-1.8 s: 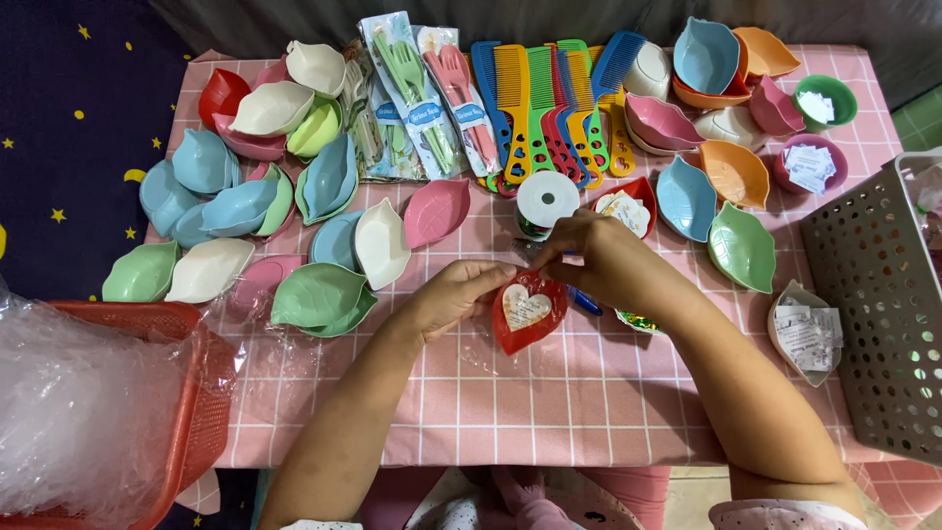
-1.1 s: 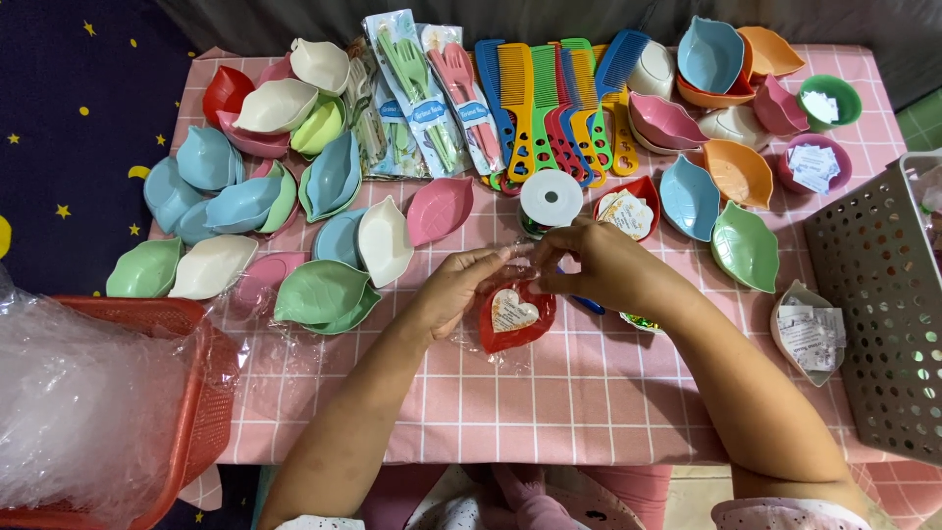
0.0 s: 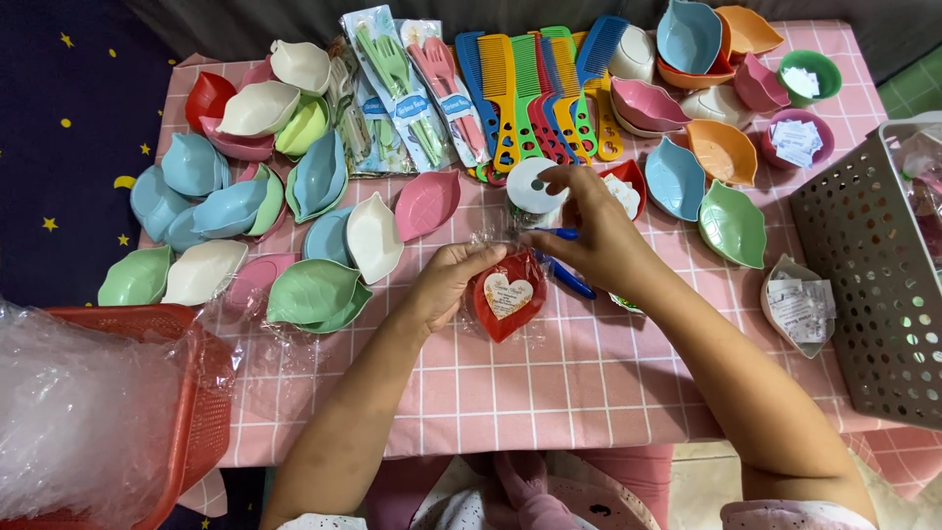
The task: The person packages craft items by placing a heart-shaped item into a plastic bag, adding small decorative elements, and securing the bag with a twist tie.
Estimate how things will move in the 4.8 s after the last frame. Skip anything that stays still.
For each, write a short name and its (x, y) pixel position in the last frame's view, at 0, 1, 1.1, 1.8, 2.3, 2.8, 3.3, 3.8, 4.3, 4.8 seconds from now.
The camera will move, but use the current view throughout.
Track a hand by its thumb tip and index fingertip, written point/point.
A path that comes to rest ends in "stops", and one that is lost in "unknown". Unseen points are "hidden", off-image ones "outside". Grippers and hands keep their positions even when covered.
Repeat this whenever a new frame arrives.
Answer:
red leaf dish with heart tag in clear plastic bag: (509, 294) (515, 323) (518, 323) (516, 332) (519, 350) (511, 342) (513, 337) (517, 347) (521, 340) (523, 335)
left hand: (504, 253)/(512, 256) (524, 269)/(534, 284) (530, 278)/(538, 284) (535, 299)/(541, 296) (545, 326)/(559, 311) (536, 296)/(545, 300) (535, 291)/(540, 297) (538, 302)/(546, 299) (539, 289)/(541, 308) (532, 282)/(535, 305)
right hand: (533, 240)/(541, 187) (547, 266)/(546, 264) (549, 264)/(549, 261) (547, 280)/(540, 270) (544, 291)/(535, 290) (547, 278)/(542, 291) (556, 295)/(552, 279) (549, 302)/(544, 295) (545, 287)/(545, 274) (552, 293)/(550, 293)

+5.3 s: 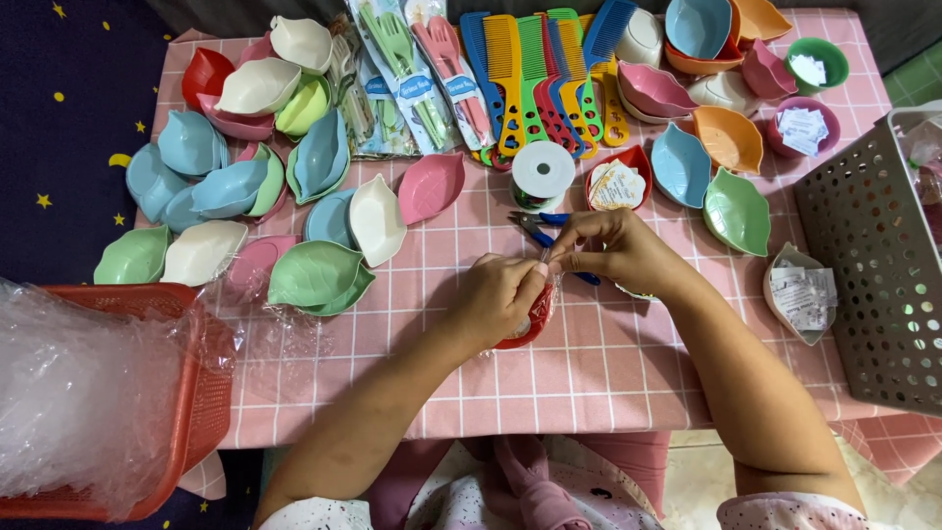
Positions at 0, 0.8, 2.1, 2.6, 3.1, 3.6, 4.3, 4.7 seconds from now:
left hand: (544, 267)/(537, 289) (547, 275)/(542, 271) (550, 254)/(570, 263) (550, 260)/(567, 268) (541, 269)/(553, 264) (533, 268)/(545, 261) stops
right hand: (549, 272)/(548, 267) (548, 258)/(546, 274) (559, 257)/(568, 271) (596, 217)/(602, 235) (626, 249)/(630, 250) (609, 249)/(615, 244) (622, 250)/(629, 243) (614, 256)/(604, 251)

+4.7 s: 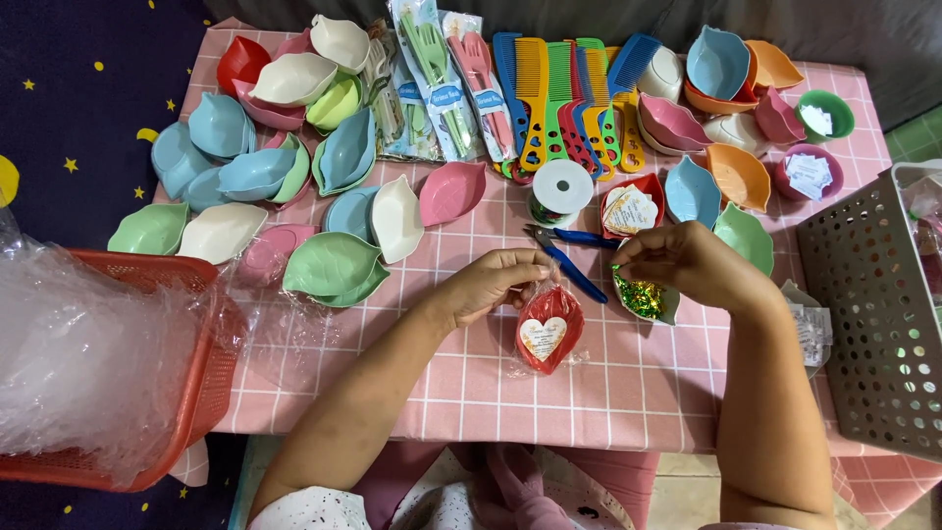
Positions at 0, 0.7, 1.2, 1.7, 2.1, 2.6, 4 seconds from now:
red leaf dish with heart tag in clear plastic bag: (549, 328) (560, 337) (562, 344) (569, 345) (561, 329) (553, 333) (555, 316)
shiny green twist tie: (617, 268) hidden hidden hidden (553, 273) (546, 278) (546, 265)
left hand: (547, 272)/(558, 272) (545, 279)/(553, 277) (545, 273)/(549, 280) (549, 282)/(554, 283) (546, 268)/(553, 271) (547, 266)/(554, 259) (540, 257)/(556, 253)
right hand: (626, 277)/(617, 271) (554, 292)/(552, 293) (544, 298)/(538, 295) (550, 299)/(560, 301) (559, 280)/(560, 280) (560, 280)/(556, 280) (551, 266)/(551, 263)

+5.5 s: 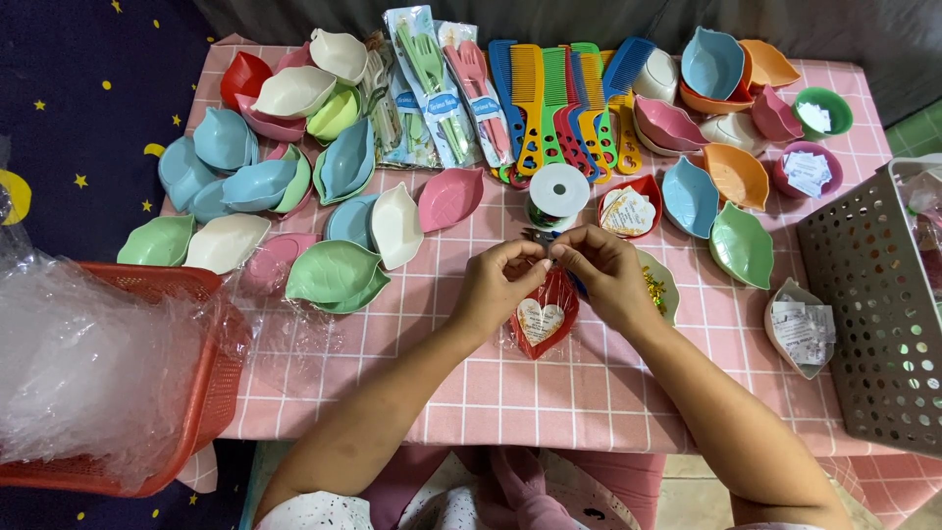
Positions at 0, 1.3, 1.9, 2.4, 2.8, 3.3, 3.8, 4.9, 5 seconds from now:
red leaf dish with heart tag in clear plastic bag: (543, 315) (539, 325) (552, 322) (565, 314) (555, 303) (563, 306) (554, 310) (540, 316) (540, 318)
left hand: (550, 266)/(549, 257) (553, 276)/(551, 267) (557, 273)/(559, 265) (561, 271)/(564, 259) (549, 260)/(549, 249) (548, 256)/(545, 245) (551, 257)/(545, 237) (562, 271)/(567, 261) (564, 274)/(569, 265)

